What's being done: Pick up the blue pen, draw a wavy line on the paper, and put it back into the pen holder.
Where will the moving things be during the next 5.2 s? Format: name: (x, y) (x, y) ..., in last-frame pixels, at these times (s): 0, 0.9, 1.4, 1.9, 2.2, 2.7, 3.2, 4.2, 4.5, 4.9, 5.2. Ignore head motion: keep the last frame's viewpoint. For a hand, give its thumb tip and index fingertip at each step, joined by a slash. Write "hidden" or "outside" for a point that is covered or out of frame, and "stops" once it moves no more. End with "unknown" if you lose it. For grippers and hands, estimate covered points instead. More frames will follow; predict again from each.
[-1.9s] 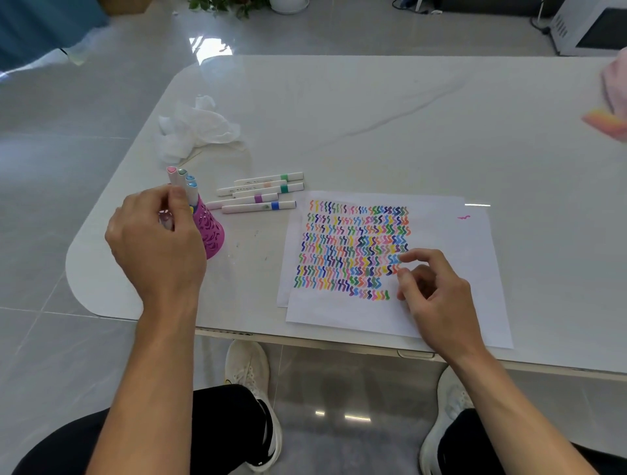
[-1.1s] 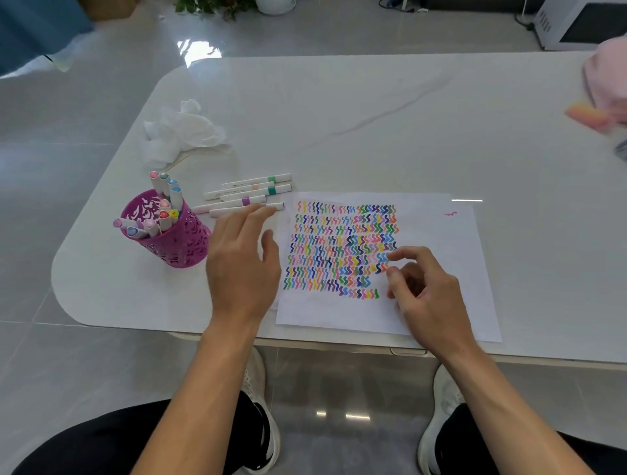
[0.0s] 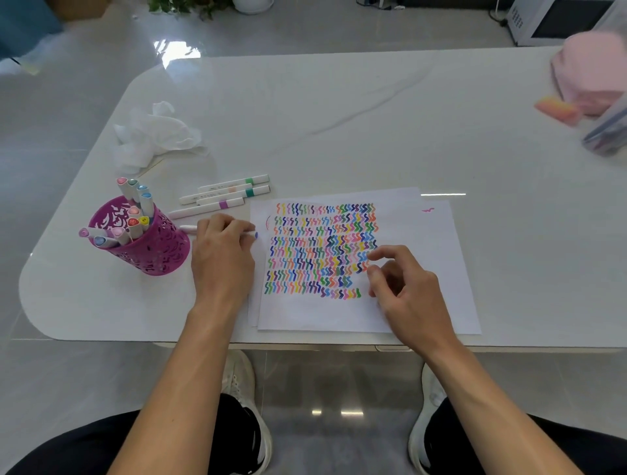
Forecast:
white marker with blue band: (219, 231) (362, 271) (366, 279) (368, 285) (383, 279) (403, 258) (416, 276) (413, 281) (417, 281) (407, 266) (412, 243)
left hand: (247, 233)/(247, 224) (343, 252)/(337, 251) (345, 267)/(348, 274) (340, 268)/(349, 277) (337, 260)/(345, 264) (330, 263)/(331, 257) (328, 264)/(331, 258) (328, 263)/(331, 257) (329, 262)/(330, 257) (333, 251)/(334, 242) (332, 250)/(342, 247)
right hand: (370, 269)/(370, 259) (351, 272)/(353, 251) (347, 283)/(349, 267) (348, 279)/(351, 282) (349, 271)/(357, 264) (398, 258)/(388, 240) (391, 265)/(398, 264) (387, 274)/(400, 278) (391, 266)/(398, 266) (376, 254)/(378, 240) (397, 232)/(386, 230)

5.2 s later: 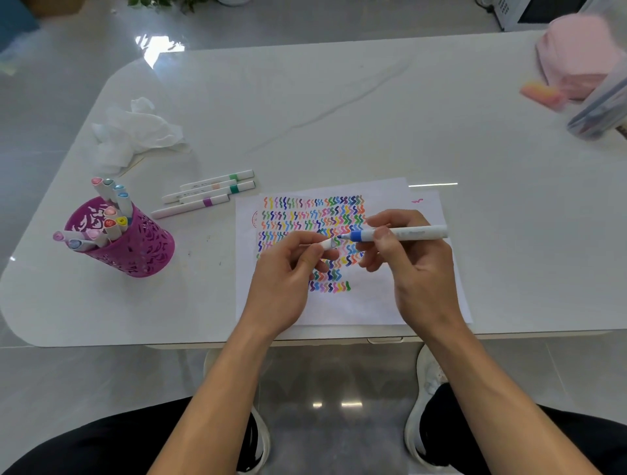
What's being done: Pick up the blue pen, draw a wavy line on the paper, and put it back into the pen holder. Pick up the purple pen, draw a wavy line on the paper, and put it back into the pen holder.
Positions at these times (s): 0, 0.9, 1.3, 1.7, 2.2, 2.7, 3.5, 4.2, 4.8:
white marker with blue band: (397, 234) (371, 244) (368, 245) (260, 205) (88, 197) (74, 203) (105, 220) stops
left hand: (318, 245)/(328, 241) (322, 256)/(331, 251) (324, 255)/(329, 253) (243, 198)/(235, 197) (53, 177)/(33, 154) (62, 192)/(41, 160) (109, 209)/(111, 191) (208, 228)/(213, 195) (207, 224)/(205, 196)
right hand: (381, 224)/(370, 222) (361, 238)/(358, 244) (357, 239)/(351, 244) (375, 232)/(374, 236) (352, 248)/(356, 249) (351, 255)/(352, 252) (353, 251)/(353, 247) stops

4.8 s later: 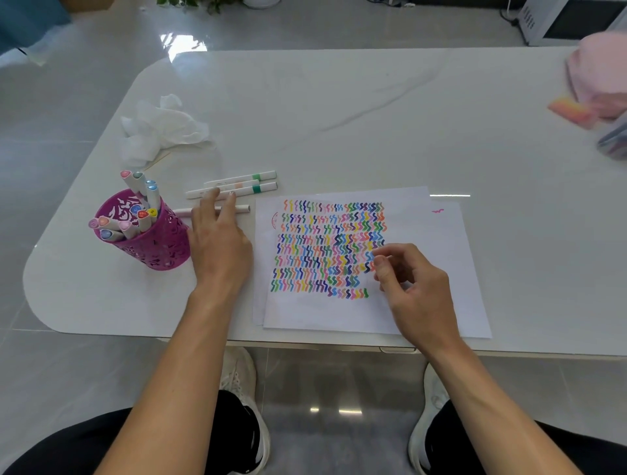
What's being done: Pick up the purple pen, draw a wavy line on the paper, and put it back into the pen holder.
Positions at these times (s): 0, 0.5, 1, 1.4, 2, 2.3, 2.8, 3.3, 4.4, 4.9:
white marker with purple band: (212, 211) (222, 216) (341, 242) (377, 270) (376, 285) (397, 280) (419, 271) (433, 281) (434, 281) (428, 254)
left hand: (229, 222)/(229, 194) (241, 213)/(243, 204) (325, 219)/(323, 200) (353, 256)/(350, 256) (350, 267)/(357, 281) (352, 258)/(359, 263) (339, 262)/(341, 252) (337, 259)/(339, 253) (338, 259)/(340, 252) (345, 246)/(352, 241)
right hand: (377, 259)/(375, 254) (378, 260)/(378, 254) (364, 260)/(366, 253) (360, 271)/(364, 256) (356, 279)/(362, 286) (365, 269)/(373, 270) (389, 264)/(389, 252) (398, 264)/(420, 271) (401, 264)/(420, 274) (399, 246)/(394, 245)

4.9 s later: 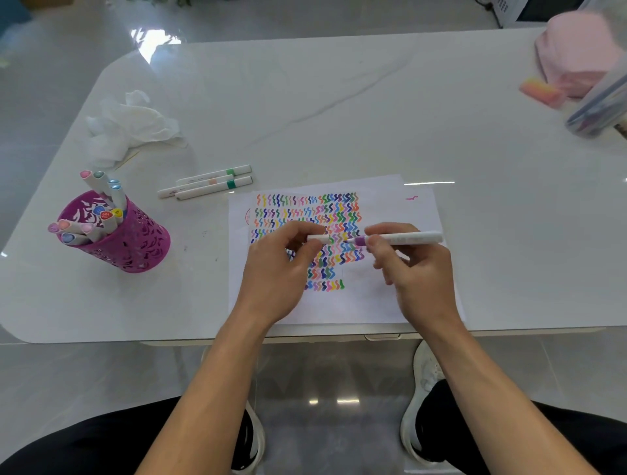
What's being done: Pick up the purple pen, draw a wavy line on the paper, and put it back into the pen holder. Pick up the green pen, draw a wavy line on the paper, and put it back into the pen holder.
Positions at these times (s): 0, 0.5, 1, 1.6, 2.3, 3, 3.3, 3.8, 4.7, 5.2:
white marker with purple band: (397, 239) (400, 235) (383, 239) (376, 244) (269, 203) (80, 182) (92, 199) (77, 206) (49, 219) (49, 219)
white marker with dark green band: (215, 188) (215, 188) (215, 188) (215, 188) (215, 188) (215, 188) (215, 188) (215, 188) (215, 188) (210, 201)
left hand: (321, 237)/(327, 231) (331, 241)/(343, 238) (334, 252)/(345, 250) (331, 254)/(340, 252) (259, 192)/(251, 182) (73, 170)/(52, 133) (98, 189)/(91, 166) (100, 195)/(99, 178) (229, 203)/(223, 179) (224, 207)/(225, 197)
right hand: (373, 233)/(368, 232) (384, 229)/(379, 228) (373, 233)/(367, 238) (364, 242)/(357, 244) (379, 224)/(380, 228) (374, 231)/(372, 235) (374, 230)/(372, 234) (377, 230)/(371, 233) (373, 233)/(367, 236) (371, 234)/(366, 238)

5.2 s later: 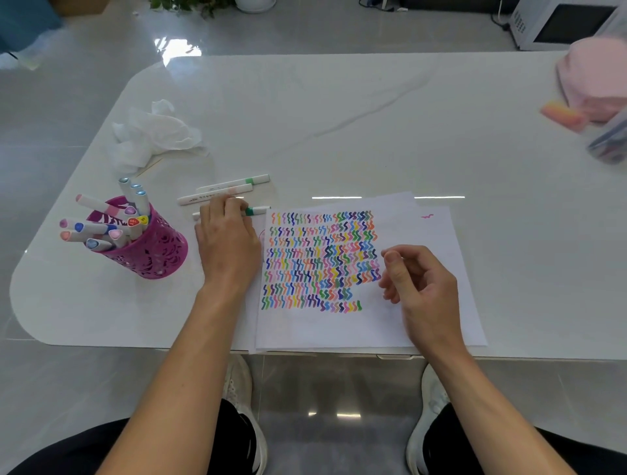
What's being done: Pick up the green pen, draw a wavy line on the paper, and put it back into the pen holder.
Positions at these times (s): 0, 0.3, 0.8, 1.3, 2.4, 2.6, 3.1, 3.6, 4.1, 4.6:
white marker with dark green band: (231, 213) (240, 223) (285, 219) (369, 279) (387, 335) (392, 314) (409, 281) (393, 298) (393, 299) (410, 290)
left hand: (242, 218)/(243, 207) (245, 221)/(247, 211) (288, 213)/(292, 200) (351, 254)/(351, 234) (344, 309)/(354, 321) (341, 295)/(348, 304) (336, 304)/(340, 292) (334, 303)/(337, 295) stops
right hand: (390, 253)/(385, 256) (390, 258)/(384, 259) (385, 254)/(380, 256) (343, 286)/(356, 266) (351, 328)/(372, 335) (369, 302)/(378, 296) (382, 287)/(383, 264) (368, 292)/(377, 297) (369, 292)/(376, 297) (384, 275)/(385, 276)

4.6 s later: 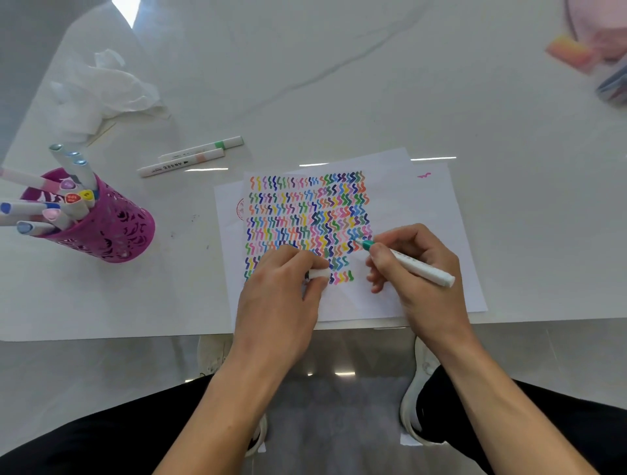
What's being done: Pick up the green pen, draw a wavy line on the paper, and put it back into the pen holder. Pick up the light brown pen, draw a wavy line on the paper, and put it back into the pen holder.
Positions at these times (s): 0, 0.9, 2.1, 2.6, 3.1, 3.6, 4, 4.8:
white marker with dark green band: (408, 262) (410, 241) (308, 223) (27, 162) (56, 183) (55, 186) (74, 195) (71, 191)
left hand: (322, 274)/(325, 265) (330, 258)/(347, 246) (275, 225)/(282, 220) outside outside (8, 169)/outside (65, 190)/(64, 165) (176, 198)/(175, 159)
right hand: (376, 244)/(377, 245) (396, 234)/(383, 241) (349, 241)/(338, 236) (350, 250)/(348, 240) (359, 244)/(358, 230) stops

